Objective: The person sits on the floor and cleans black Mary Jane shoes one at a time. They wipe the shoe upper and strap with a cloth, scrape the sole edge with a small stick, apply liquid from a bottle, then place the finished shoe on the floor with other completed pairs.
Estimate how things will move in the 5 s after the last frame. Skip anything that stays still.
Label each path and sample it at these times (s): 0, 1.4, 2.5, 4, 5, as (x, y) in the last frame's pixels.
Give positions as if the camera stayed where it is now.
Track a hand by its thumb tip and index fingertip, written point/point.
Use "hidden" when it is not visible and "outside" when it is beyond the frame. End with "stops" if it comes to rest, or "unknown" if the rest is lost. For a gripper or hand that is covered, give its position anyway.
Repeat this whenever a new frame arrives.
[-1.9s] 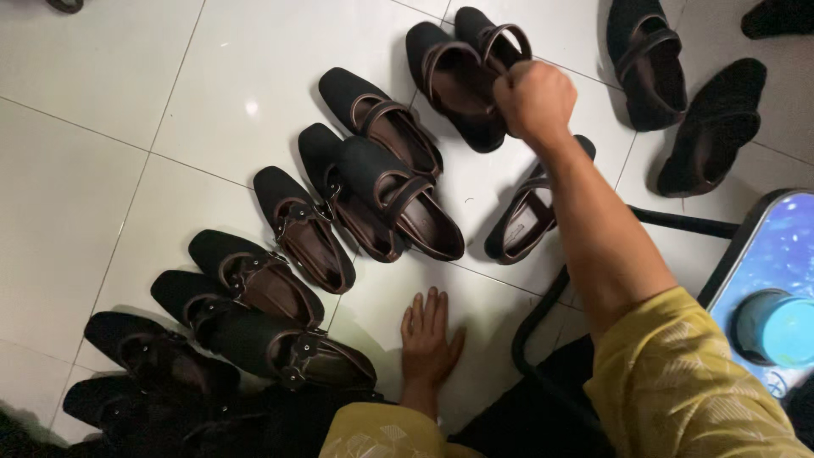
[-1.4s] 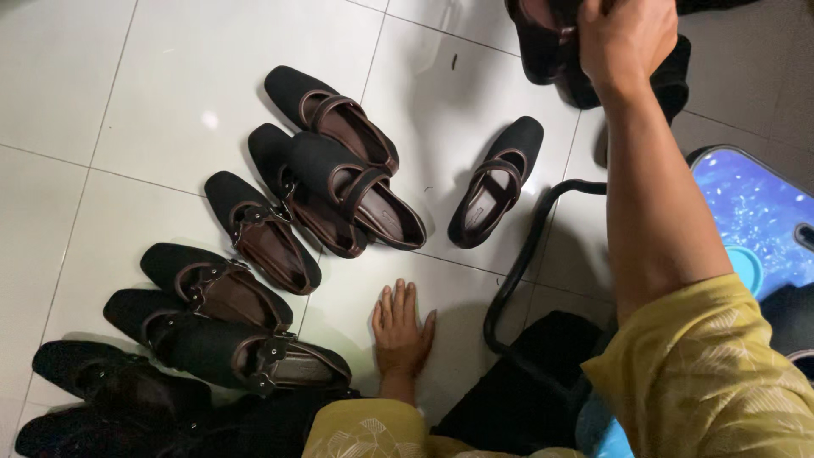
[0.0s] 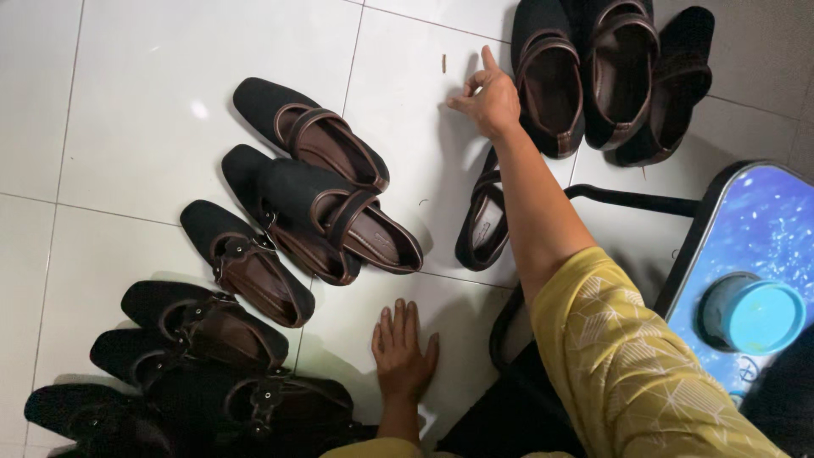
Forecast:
black Mary Jane shoe: (619, 66) (621, 39) (494, 48) stops
left hand: (434, 331)/(409, 298) (437, 329)/(409, 296) (433, 317)/(402, 285) outside outside
right hand: (441, 97)/(466, 95) (589, 91)/(594, 84) outside outside outside

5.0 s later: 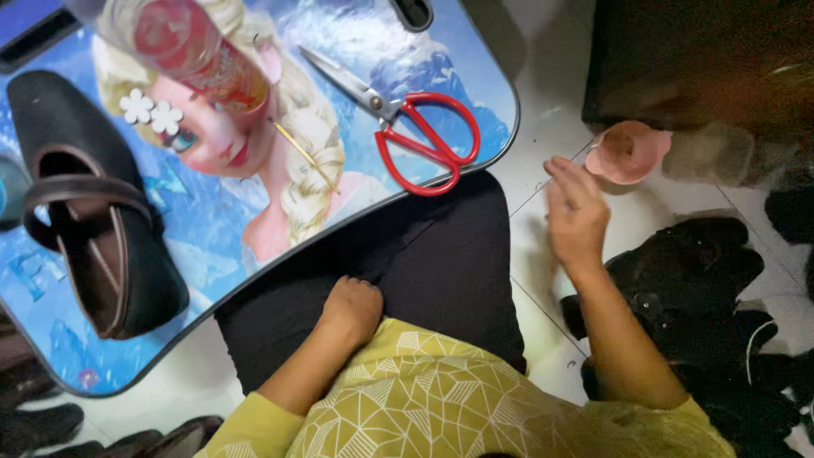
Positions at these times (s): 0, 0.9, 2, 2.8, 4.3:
black Mary Jane shoe: (97, 206) (97, 206) (97, 206) (64, 216) (185, 279)
plastic bottle with yellow cap: (197, 53) (197, 53) (197, 53) (435, 8) (194, 35)
small pale cloth: hidden (501, 230) (170, 35) (443, 68) (102, 252)
left hand: (377, 301)/(373, 294) (471, 227)/(465, 210) (33, 231)/outside (119, 269)/(74, 216) (63, 243)/(167, 186)
right hand: (528, 206)/(521, 182) (517, 219)/(518, 184) outside outside (147, 251)/(85, 244)

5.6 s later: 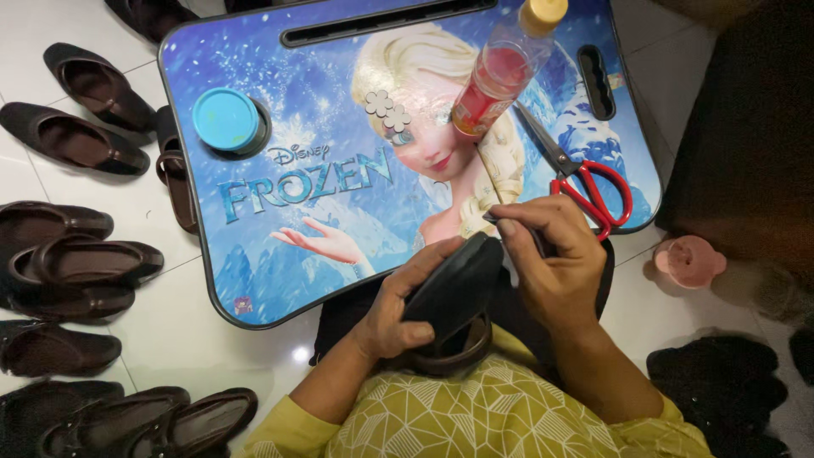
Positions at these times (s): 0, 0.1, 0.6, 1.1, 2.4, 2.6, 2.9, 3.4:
black Mary Jane shoe: (453, 303) (437, 281) (443, 265) (474, 280) (421, 209) (427, 195) (424, 203) (414, 195)
small pale cloth: (499, 229) (513, 242) (499, 181) (506, 198) (507, 274) (446, 300) (433, 236) hidden
left hand: (425, 326)/(454, 237) (395, 284)/(434, 220) (397, 199)/(448, 192) (439, 212)/(485, 217) (376, 264)/(392, 245) (373, 245)/(383, 230) (383, 251)/(403, 238) (391, 276)/(403, 222)
right hand: (512, 230)/(510, 217) (522, 217)/(518, 205) (492, 185)/(489, 169) (517, 200)/(518, 188) (511, 269)/(510, 258) (466, 294)/(462, 280) (441, 262)/(446, 236) (426, 320)/(422, 247)

